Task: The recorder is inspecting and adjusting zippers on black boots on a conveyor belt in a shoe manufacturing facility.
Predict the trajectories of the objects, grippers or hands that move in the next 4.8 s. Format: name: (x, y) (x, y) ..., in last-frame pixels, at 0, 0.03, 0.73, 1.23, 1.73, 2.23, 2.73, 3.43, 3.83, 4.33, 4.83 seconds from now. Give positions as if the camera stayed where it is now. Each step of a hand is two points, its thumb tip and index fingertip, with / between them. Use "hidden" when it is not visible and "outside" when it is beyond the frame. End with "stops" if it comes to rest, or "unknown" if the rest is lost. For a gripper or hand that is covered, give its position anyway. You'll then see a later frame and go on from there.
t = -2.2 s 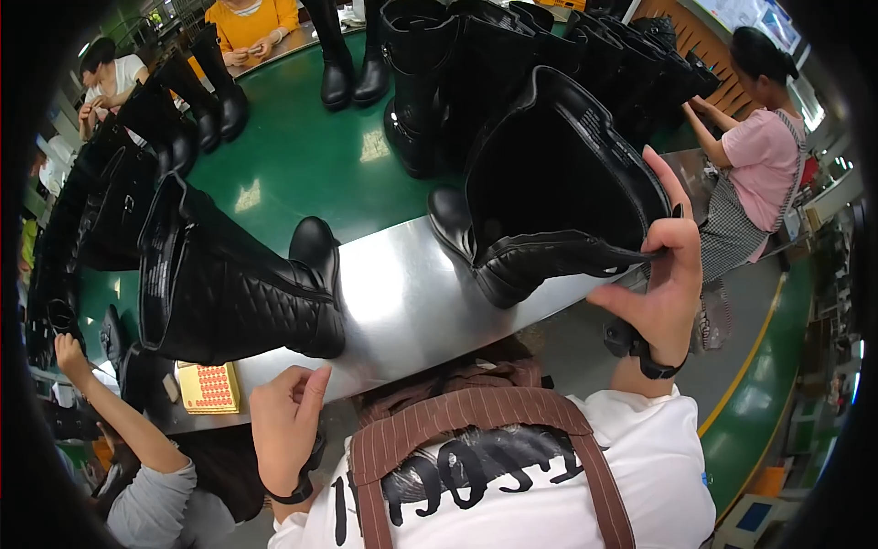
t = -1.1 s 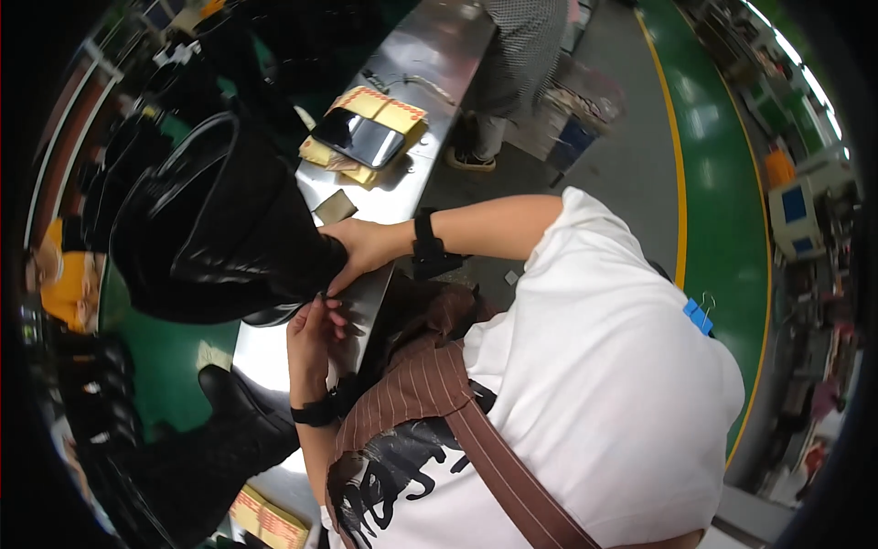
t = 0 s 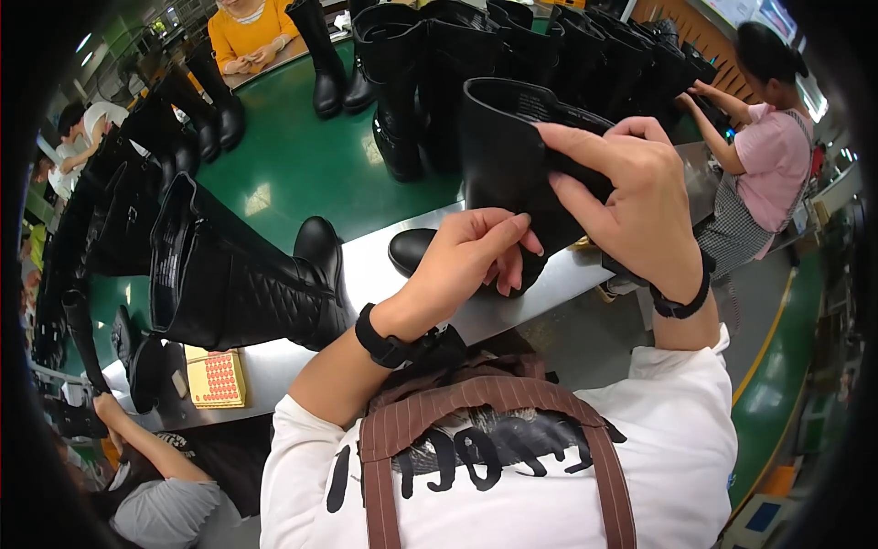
tall black quilted boot: (247, 281) (247, 281) (247, 281) (247, 281) (247, 281) (247, 281) (247, 281) (252, 288) (279, 295) (273, 304) (291, 300)
tall black quilted boot: (521, 185) (523, 184) (550, 177) (532, 186) (536, 177) (534, 186) (537, 183) (512, 227) (517, 231) (453, 198) (494, 194)
small metal thread snips: (627, 181) (627, 181) (627, 181) (627, 181) (627, 181) (627, 181) (627, 181) (627, 181) (627, 181) (627, 181) (588, 200)
left hand: (523, 212)/(534, 252) (523, 212)/(535, 251) (546, 213)/(554, 255) (440, 135)/(436, 96) (497, 85)/(503, 103) (503, 92)/(506, 110) (361, 336)/(305, 345) (332, 307)/(321, 287) (361, 301)/(359, 276) (319, 313)/(324, 292) (317, 313)/(329, 296)
right hand: (565, 181)/(548, 134) (557, 175)/(536, 136) (525, 289)/(522, 227) (558, 247)/(549, 203) (514, 121)/(561, 111) (531, 149)/(530, 119) (604, 244)/(590, 193) (495, 275)/(482, 267) (484, 271)/(466, 258) (464, 301)/(477, 243) (623, 188)/(635, 189)

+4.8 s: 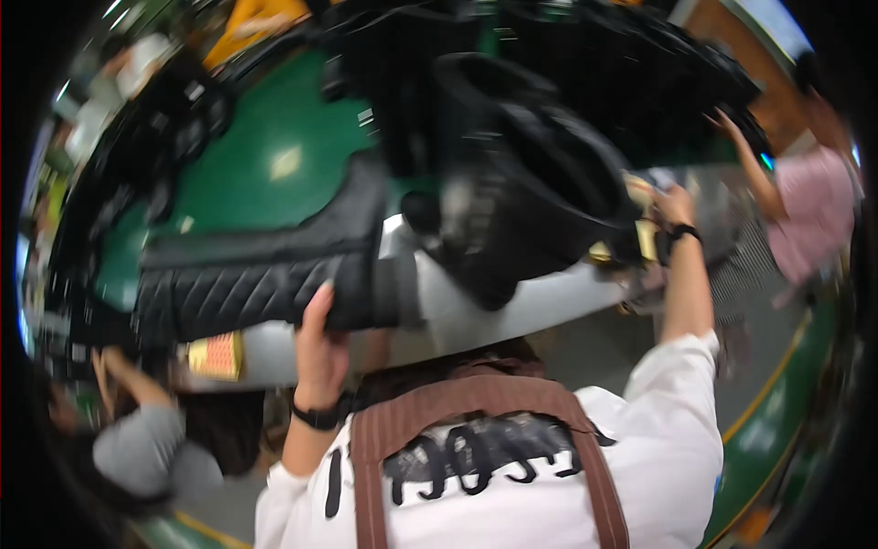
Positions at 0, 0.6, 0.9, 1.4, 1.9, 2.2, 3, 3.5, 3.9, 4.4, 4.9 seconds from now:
tall black quilted boot: (288, 274) (270, 284) (259, 297) (264, 298) (275, 293) (263, 297) (271, 287) (286, 294) (270, 294) (202, 352) (423, 169)
tall black quilted boot: (521, 185) (521, 185) (521, 185) (521, 185) (521, 185) (521, 185) (521, 185) (469, 235) (477, 255) (314, 301) (516, 283)
small metal thread snips: (602, 211) (505, 241) (457, 256) (437, 251) (442, 251) hidden hidden hidden hidden hidden hidden
left hand: (314, 290)/(329, 273) (339, 311)/(350, 280) (345, 335)/(349, 301) (352, 330)/(355, 294) (354, 333)/(353, 301) (310, 321)/(302, 295) (336, 309)/(325, 285) (333, 306)/(332, 283) (347, 309)/(346, 282) (397, 306)/(361, 270) (339, 252)/(351, 225)
right hand: (653, 194)/(664, 197) (626, 316)/(609, 318) (415, 294)/(434, 277) (403, 277)/(429, 271) (397, 280)/(423, 273) (663, 265)/(669, 277) (588, 276)/(583, 222) (473, 277)/(458, 268) (452, 292)/(442, 267) (441, 224)/(453, 187) (444, 243)/(421, 227)

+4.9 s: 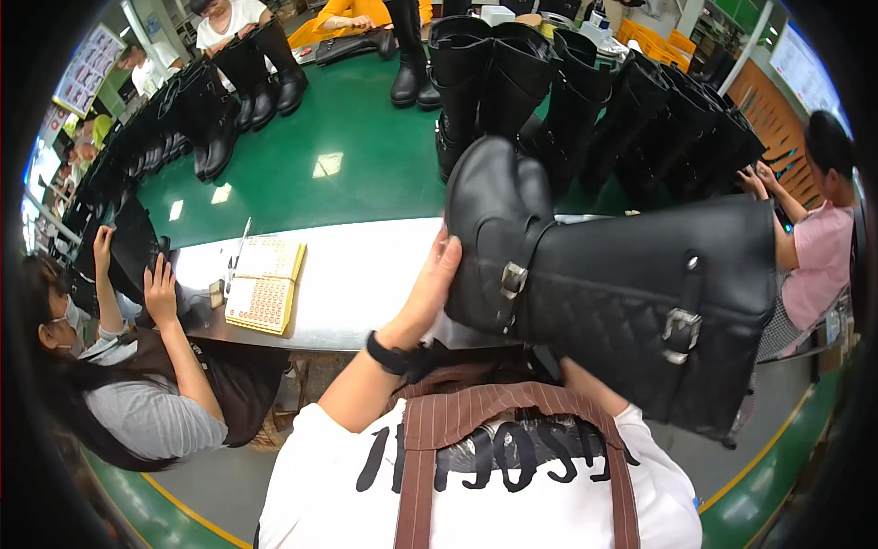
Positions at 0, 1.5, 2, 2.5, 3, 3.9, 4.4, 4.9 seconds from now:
tall black quilted boot: (538, 185) (444, 168) (506, 204) (509, 174) (468, 197) (479, 193) (618, 95) outside
tall black quilted boot: (610, 288) (551, 167) (575, 271) (585, 146) (534, 173) (545, 174) (674, 201) outside
left hand: (452, 238)/(456, 219) (400, 259)/(432, 242) (451, 259)/(481, 256) (415, 266)/(413, 243) (498, 305)/(467, 261) (511, 300)/(505, 253) (440, 254)/(434, 231) (386, 229)/(389, 230)
right hand: (533, 254)/(511, 238) (590, 266)/(554, 249) (557, 321)/(562, 219) (510, 241)/(520, 211) (478, 299)/(478, 243) (529, 222)/(553, 147) (771, 50)/(766, 34) unknown

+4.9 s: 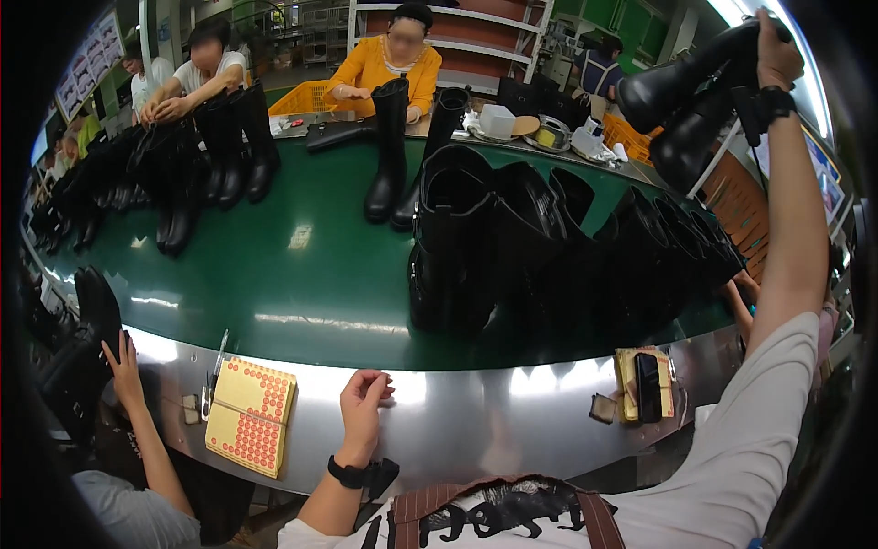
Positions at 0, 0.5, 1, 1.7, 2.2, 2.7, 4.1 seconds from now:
tall black quilted boot: (693, 75) (509, 138) (486, 166) stops
tall black quilted boot: (713, 124) (537, 138) (523, 131) (516, 154) stops
pair of tall black buckled boots: (480, 240) (480, 240) (480, 240) (465, 230) (360, 224) (266, 228) (258, 229)
tall black quilted boot: (569, 247) (569, 247) (569, 247) (569, 247) (555, 260) (548, 253) (541, 245)
tall black quilted boot: (631, 261) (631, 261) (631, 261) (631, 261) (610, 267) (605, 254) (594, 235)
tall black boot: (435, 144) (435, 144) (435, 144) (435, 144) (435, 144) (435, 144) (410, 147)
left hand: (380, 377)/(383, 376) (359, 380)/(363, 381) (357, 376)/(362, 376) (482, 320)/(439, 273) (357, 238)/(339, 235) (286, 254)/(260, 258) (430, 223)/(417, 211)
right hand: (745, 12)/(758, 22) (531, 136)/(540, 125) (544, 104)/(548, 97) (610, 260)/(633, 206) (585, 243)/(605, 217) (583, 242)/(605, 223) (581, 244)/(602, 232)

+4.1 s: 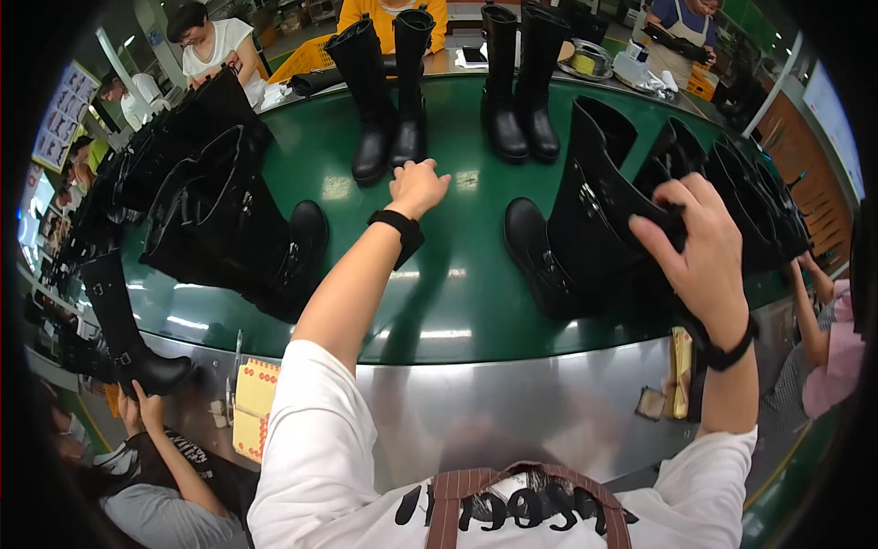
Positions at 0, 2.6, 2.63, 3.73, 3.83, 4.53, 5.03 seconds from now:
tall black quilted boot: (583, 220) (484, 434) (483, 432) (516, 465) (499, 452) outside (432, 384)
tall black quilted boot: (658, 213) (701, 433) stops
tall black boot: (410, 93) (487, 348) stops
left hand: (449, 181)/(433, 166) (486, 532)/(481, 531) (488, 529)/(482, 528) (523, 534)/outside (492, 540)/(487, 541) outside (469, 475)/outside
right hand: (640, 225)/(669, 207) (682, 508)/(748, 443) (672, 496)/(727, 439) (683, 548)/(719, 546) (640, 542)/(634, 541) (482, 544)/(508, 488) (512, 432)/(518, 413)

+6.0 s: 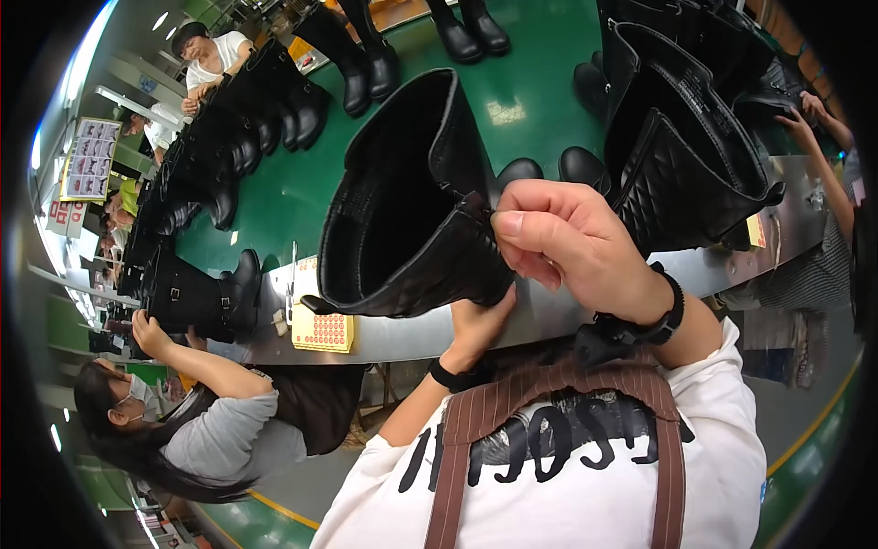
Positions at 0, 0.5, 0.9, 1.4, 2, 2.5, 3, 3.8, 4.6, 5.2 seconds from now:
tall black quilted boot: (418, 213) (421, 180) (432, 176) (424, 194) (384, 208) stops
tall black quilted boot: (672, 158) (672, 158) (672, 158) (672, 158) (667, 175) (679, 156) (668, 154) (663, 152) (674, 145) (652, 163)
left hand: (512, 288)/(500, 268) (433, 220)/(403, 154) (434, 211)/(378, 151) (503, 282)/(484, 260) (498, 313)/(489, 328) (608, 245)/(602, 246) (621, 218)/(619, 243) (657, 170)/(657, 205) (654, 148)/(659, 184) (583, 236)/(598, 249)
right hand: (497, 220)/(500, 259) (473, 208)/(478, 233) (479, 211)/(477, 229) (490, 200)/(487, 237) (723, 154)/(770, 166) (632, 260)/(650, 208) (621, 261)/(630, 230) (698, 142)/(700, 99) unknown

